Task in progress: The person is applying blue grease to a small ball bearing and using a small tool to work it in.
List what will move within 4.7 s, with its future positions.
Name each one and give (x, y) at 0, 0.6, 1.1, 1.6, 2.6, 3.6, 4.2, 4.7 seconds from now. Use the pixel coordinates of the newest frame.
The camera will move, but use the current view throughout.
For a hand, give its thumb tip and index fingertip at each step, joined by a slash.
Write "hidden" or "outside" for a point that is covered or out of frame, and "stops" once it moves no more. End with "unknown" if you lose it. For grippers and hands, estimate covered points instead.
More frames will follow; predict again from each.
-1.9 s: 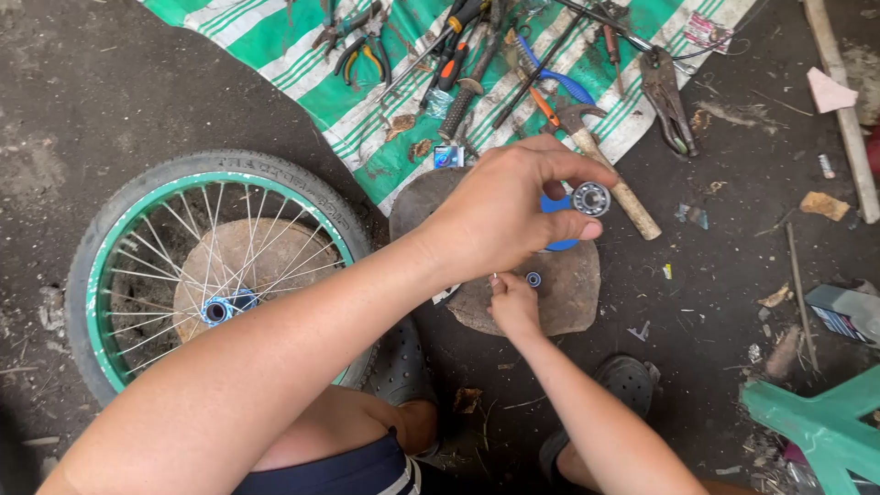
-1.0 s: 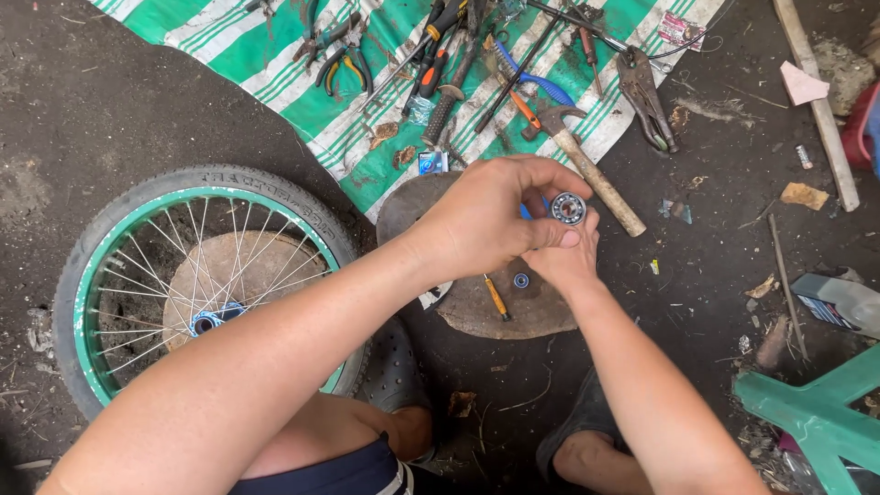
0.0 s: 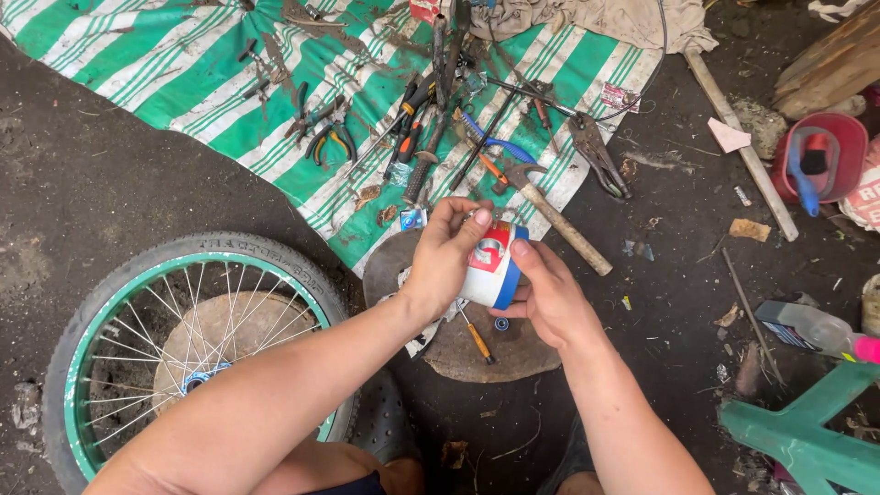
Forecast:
small metal ball bearing: hidden hidden hidden hidden (427, 182) (473, 225) (493, 230) (589, 226)
white grease tub with red label: (487, 264) (472, 259) (480, 237) (468, 239) (496, 263) (500, 280) stops
round blue tub lid: (513, 269) (523, 276) (549, 280) (563, 323) (545, 336) stops
left hand: (492, 213)/(485, 211) (472, 188)/(474, 214) (443, 169)/(467, 192) (428, 174)/(446, 195) (445, 190)/(430, 175) (475, 244)/(479, 208) (494, 250)/(500, 212) (594, 260)/(605, 197)
right hand: (516, 240)/(505, 245) (496, 324)/(523, 223) (592, 292)/(525, 225) (581, 289)/(567, 291) (482, 302)/(523, 231) (514, 311)/(507, 277) (513, 307)/(506, 285) (719, 325)/(660, 238)

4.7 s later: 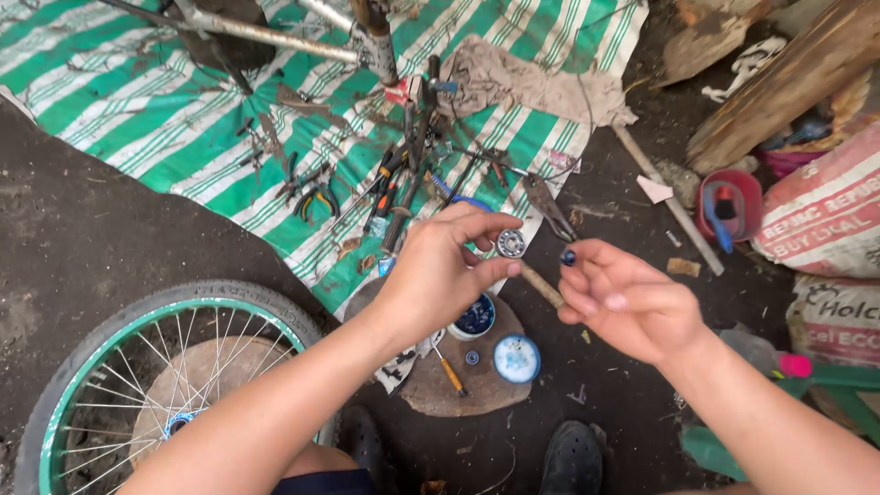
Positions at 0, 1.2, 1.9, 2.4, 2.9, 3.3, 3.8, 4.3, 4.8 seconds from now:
small metal ball bearing: (510, 243) (569, 398) (565, 400) (551, 393) (553, 391) (555, 396) (555, 393) (546, 384) (540, 354)
left hand: (516, 268)/(518, 223) (573, 425)/(579, 370) (571, 426)/(575, 376) (568, 431)/(540, 373) (573, 435)/(549, 382) (575, 441)/(550, 387) (575, 436)/(547, 388) (567, 421)/(529, 370) (544, 392)/(535, 337)
right hand: (610, 312)/(564, 252) (627, 463)/(596, 404) (599, 438)/(580, 398) (635, 453)/(605, 402) (616, 447)/(578, 389) (612, 447)/(576, 388) (603, 444)/(573, 391) (637, 441)/(600, 395) (693, 421)/(610, 350)

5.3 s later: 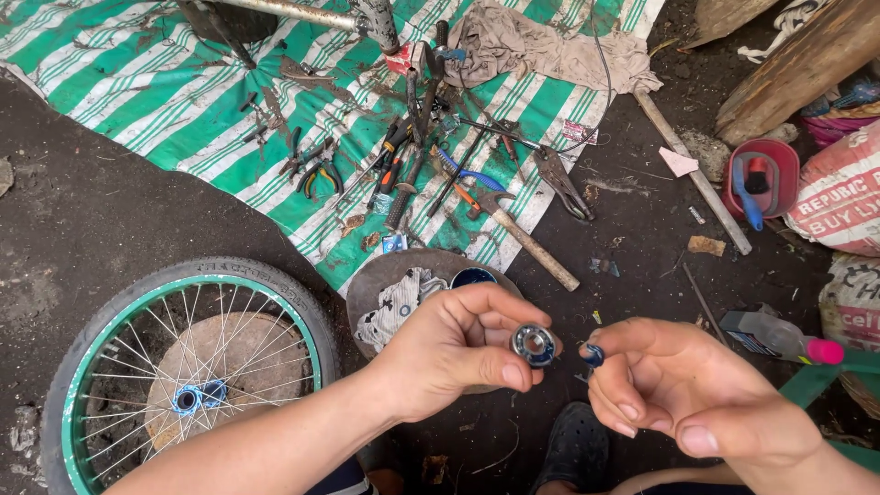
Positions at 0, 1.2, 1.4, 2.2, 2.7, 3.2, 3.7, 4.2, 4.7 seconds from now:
small metal ball bearing: (533, 345) (539, 372) (534, 362) (557, 358) (565, 363) (543, 354) (538, 352) (559, 365) (557, 361)
left hand: (525, 377)/(537, 324) (543, 420)/(521, 353) (542, 408)/(514, 345) (541, 374)/(574, 338) (546, 380)/(583, 336) (549, 403)/(569, 333) (548, 390)/(557, 333) (556, 405)/(562, 348) (554, 401)/(565, 341)
right hand: (688, 444)/(591, 350) (618, 454)/(562, 364) (615, 456)/(557, 362) (680, 450)/(597, 343) (693, 446)/(591, 345) (724, 446)/(611, 346) (715, 449)/(602, 352) (683, 433)/(581, 337) (668, 431)/(576, 335)

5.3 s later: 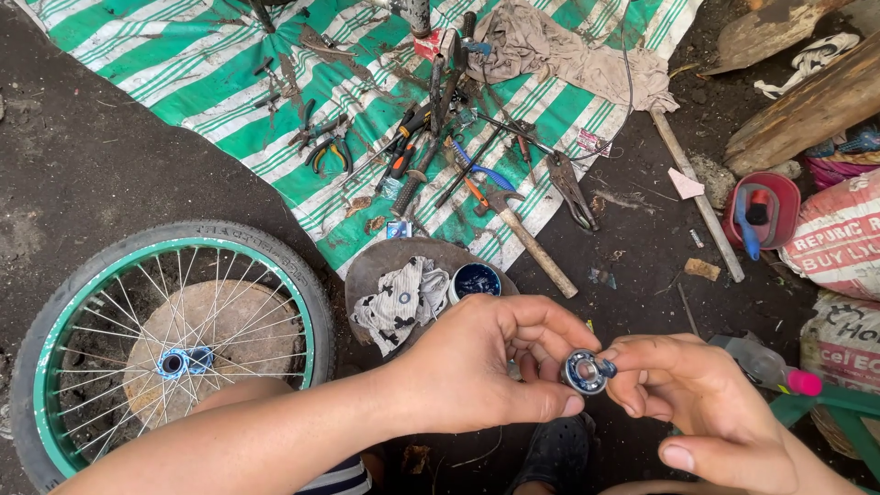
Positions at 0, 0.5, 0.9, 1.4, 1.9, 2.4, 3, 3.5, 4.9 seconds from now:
small metal ball bearing: (586, 371) (585, 372) (582, 370) (579, 359) (576, 353) (575, 351) (580, 343) (576, 336) (584, 346)
left hand: (581, 409)/(597, 355) (579, 408)/(594, 355) (582, 409)/(584, 350) (583, 400)/(580, 342) (581, 395)/(569, 338) (583, 390)/(568, 335) (568, 378)/(590, 320) (556, 367)/(590, 313) (556, 338)/(592, 319)
right hand: (670, 451)/(608, 359) (660, 457)/(603, 377) (652, 464)/(599, 395) (684, 459)/(620, 346) (648, 453)/(595, 347) (638, 447)/(597, 360) (732, 446)/(653, 332) (755, 452)/(658, 338) (742, 454)/(653, 338)

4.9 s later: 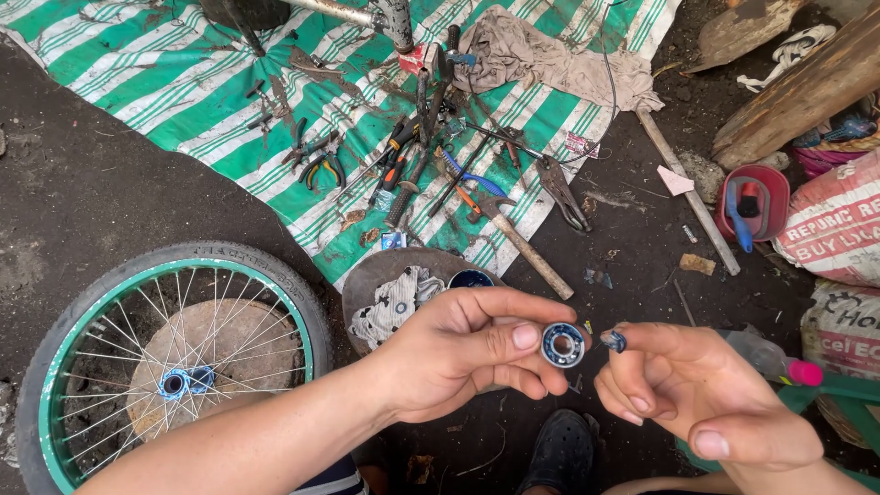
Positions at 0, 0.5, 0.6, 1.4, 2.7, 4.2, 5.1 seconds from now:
small metal ball bearing: (562, 345) (560, 352) (561, 356) (570, 364) (562, 356) (575, 387) (573, 364)
left hand: (534, 339)/(570, 318) (542, 388)/(571, 325) (542, 392)/(574, 327) (550, 389)/(582, 342) (551, 388)/(567, 335) (555, 418)/(592, 367) (561, 399)/(579, 345)
right hand: (707, 441)/(621, 333) (716, 448)/(624, 341) (718, 452)/(622, 345) (621, 435)/(585, 352) (618, 432)/(584, 390) (633, 442)/(584, 384) (626, 428)/(591, 367)

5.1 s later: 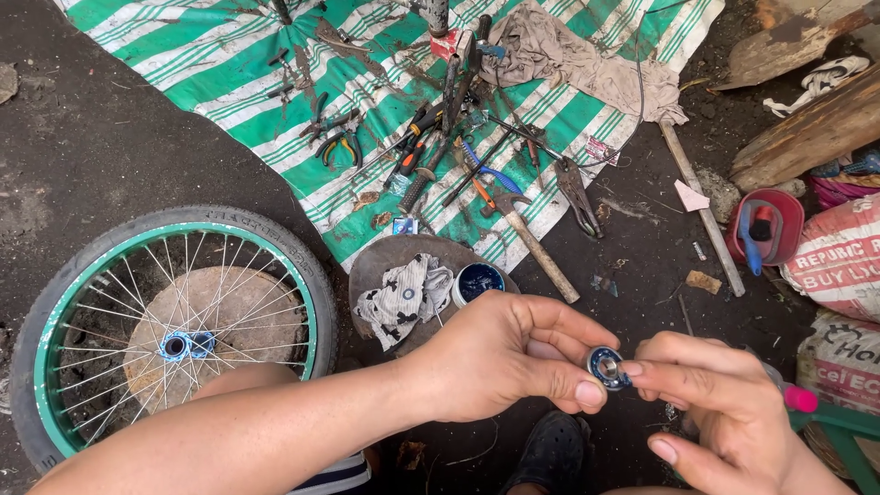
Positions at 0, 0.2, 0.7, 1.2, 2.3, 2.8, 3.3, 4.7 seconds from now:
small metal ball bearing: (608, 367) (607, 365) (595, 351) (589, 356) (587, 359) (589, 374) stops
left hand: (596, 401)/(613, 349) (596, 397)/(608, 348) (586, 388)/(594, 328) (584, 397)/(571, 338) (583, 400)/(566, 342) (589, 421)/(569, 355) stops
right hand: (654, 436)/(623, 372) (651, 436)/(622, 373) (698, 454)/(656, 371) (651, 438)/(632, 342) (637, 415)/(608, 363) (642, 431)/(624, 368) (628, 427)/(598, 371) (637, 426)/(604, 378)

